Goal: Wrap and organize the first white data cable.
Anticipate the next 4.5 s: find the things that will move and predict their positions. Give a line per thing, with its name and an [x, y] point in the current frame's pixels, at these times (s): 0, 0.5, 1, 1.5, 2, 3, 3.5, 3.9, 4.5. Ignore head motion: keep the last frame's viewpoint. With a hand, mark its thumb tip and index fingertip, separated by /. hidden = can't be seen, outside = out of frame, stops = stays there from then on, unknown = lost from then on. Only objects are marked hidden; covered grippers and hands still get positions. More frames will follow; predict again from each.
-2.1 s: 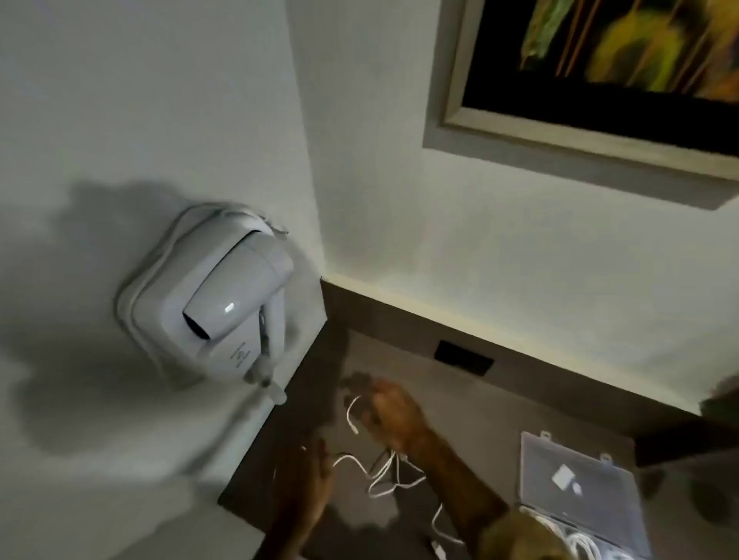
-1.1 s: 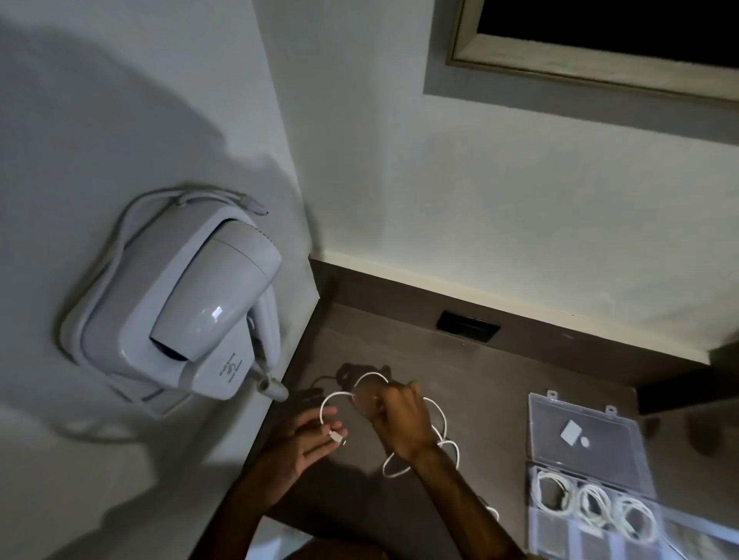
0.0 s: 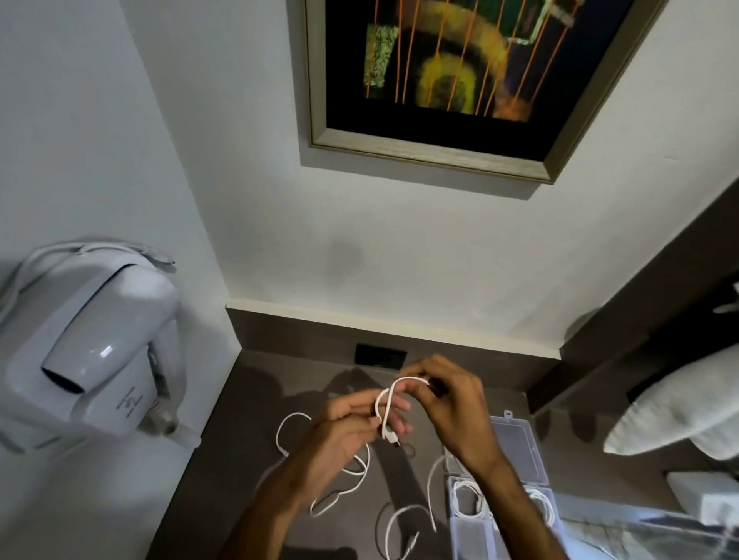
white data cable: [393, 398] [396, 404] [377, 382] [409, 402] [398, 405] [425, 401] [399, 383] [405, 397] [403, 411]
left hand: [378, 421]/[405, 406] [385, 410]/[406, 394] [365, 362]/[394, 363] [380, 372]/[438, 398] [396, 386]/[416, 401] [431, 392]/[453, 416] [401, 376]/[426, 369] [416, 381]/[428, 374] [418, 401]/[432, 404]
right hand: [407, 380]/[399, 379] [408, 404]/[409, 403] [379, 446]/[380, 451] [427, 375]/[420, 378] [416, 401]/[413, 405] [435, 390]/[420, 386] [407, 429]/[419, 410] [420, 417]/[412, 396] [409, 453]/[388, 431]

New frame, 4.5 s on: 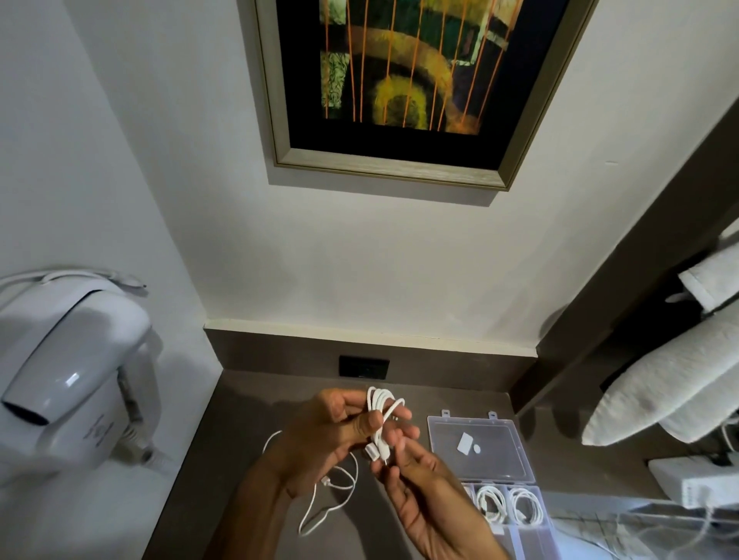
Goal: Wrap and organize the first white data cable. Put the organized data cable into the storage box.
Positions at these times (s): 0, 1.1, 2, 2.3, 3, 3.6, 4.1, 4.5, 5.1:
white data cable: [380, 418] [377, 406] [403, 406] [390, 412] [387, 412] [391, 414] [397, 422] [401, 434] [466, 535]
left hand: [389, 407]/[406, 409] [369, 404]/[370, 391] [369, 417]/[366, 404] [356, 402]/[359, 400] [361, 398]/[364, 395] [361, 397]/[371, 389] [389, 418]/[394, 407] [393, 430]/[402, 414] [451, 541]/[462, 545]
right hand: [385, 459]/[364, 439] [389, 423]/[380, 411] [410, 412]/[407, 396] [398, 420]/[392, 405] [396, 421]/[392, 405] [400, 418]/[399, 403] [407, 417]/[400, 405] [412, 431]/[412, 408] [483, 536]/[480, 526]

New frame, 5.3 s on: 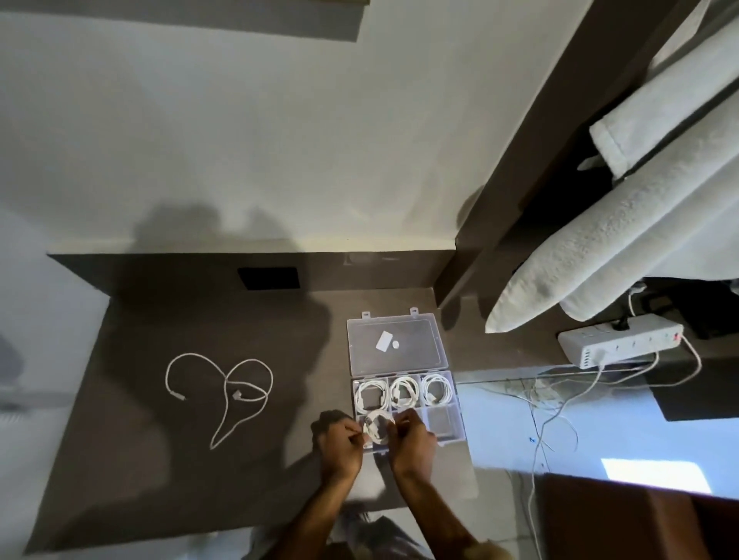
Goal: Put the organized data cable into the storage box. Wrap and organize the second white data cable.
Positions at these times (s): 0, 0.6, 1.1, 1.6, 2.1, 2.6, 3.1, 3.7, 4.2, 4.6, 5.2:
white data cable: [227, 390] [227, 390] [227, 390] [227, 390] [227, 390] [229, 406] [216, 373] [209, 293] [250, 284] [199, 240] [256, 276]
left hand: [360, 437]/[366, 438] [361, 423]/[362, 425] [360, 426]/[351, 420] [361, 419]/[355, 430] [252, 412]/[253, 414] [172, 387]/[152, 390] [177, 338]/[197, 331] [171, 244]/[183, 220] [226, 288]/[252, 291] [170, 223]/[189, 194] [207, 290]/[252, 276]
right hand: [391, 421]/[392, 425] [385, 437]/[386, 410] [378, 446]/[382, 425] [386, 445]/[381, 433] [291, 405]/[286, 389] [186, 371]/[184, 333] [208, 329]/[189, 322] [211, 320]/[205, 335] [246, 219]/[238, 226] [192, 312]/[194, 321] [268, 235]/[253, 246]

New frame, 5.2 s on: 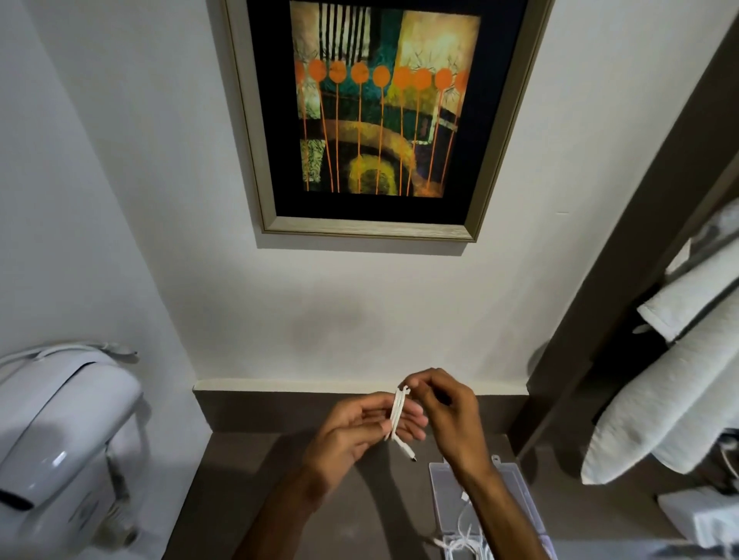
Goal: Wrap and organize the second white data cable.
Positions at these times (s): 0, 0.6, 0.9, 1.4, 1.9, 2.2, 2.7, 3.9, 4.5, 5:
white data cable: [397, 413] [400, 402] [373, 365] [399, 386] [382, 391] [398, 383] [382, 372] [396, 410] [394, 441] [390, 451]
left hand: [394, 421]/[418, 412] [390, 409]/[410, 398] [371, 371]/[389, 349] [394, 390]/[417, 381] [369, 397]/[392, 382] [390, 383]/[415, 372] [370, 379]/[395, 356] [393, 396]/[404, 393] [377, 405]/[406, 419] [368, 414]/[391, 436]
right hand: [413, 381]/[405, 389] [412, 362]/[415, 368] [361, 427]/[357, 445] [410, 362]/[399, 374] [404, 381]/[403, 385] [403, 377]/[390, 382] [376, 424]/[414, 399] [392, 384]/[387, 379] [392, 417]/[382, 404] [391, 433]/[381, 417]

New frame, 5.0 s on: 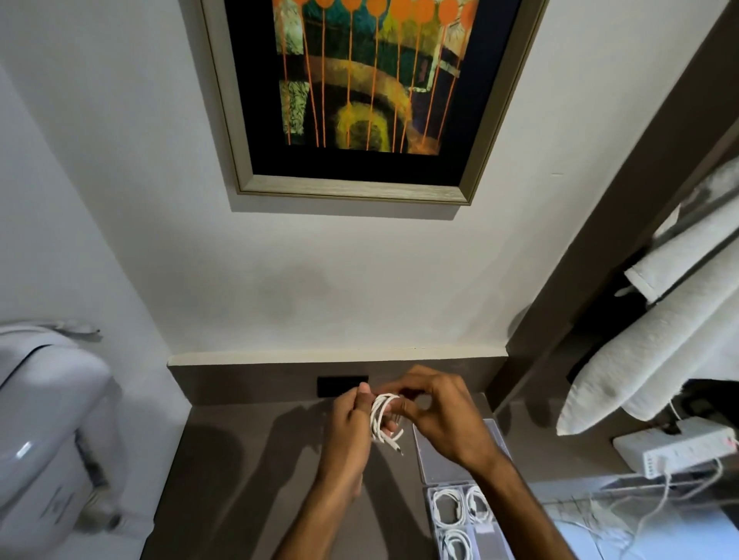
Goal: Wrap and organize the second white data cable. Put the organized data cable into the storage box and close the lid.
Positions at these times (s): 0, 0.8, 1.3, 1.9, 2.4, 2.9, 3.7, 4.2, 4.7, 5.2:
white data cable: [385, 419] [472, 457] [515, 537] [519, 527] [519, 525] [515, 519] stops
clear plastic storage box with hinged lid: [460, 488] [460, 488] [460, 488] [460, 488] [460, 488] [460, 488] [463, 477] [472, 514] [466, 517] [465, 518]
left hand: [361, 384]/[384, 405] [459, 442]/[457, 430] [494, 540]/[490, 534] [488, 532]/[493, 510] [488, 532]/[490, 518] [480, 515]/[480, 514] [428, 484]/[422, 457] [458, 499]/[450, 487] outside/[451, 488] outside/[449, 506]
right hand: [386, 403]/[376, 388] [469, 455]/[467, 439] [508, 542]/[505, 536] [513, 540]/[513, 537] [502, 542]/[504, 519] [532, 527]/[531, 531] [518, 446]/[504, 452] [522, 491]/[519, 470] outside/[515, 491] outside/[517, 491]

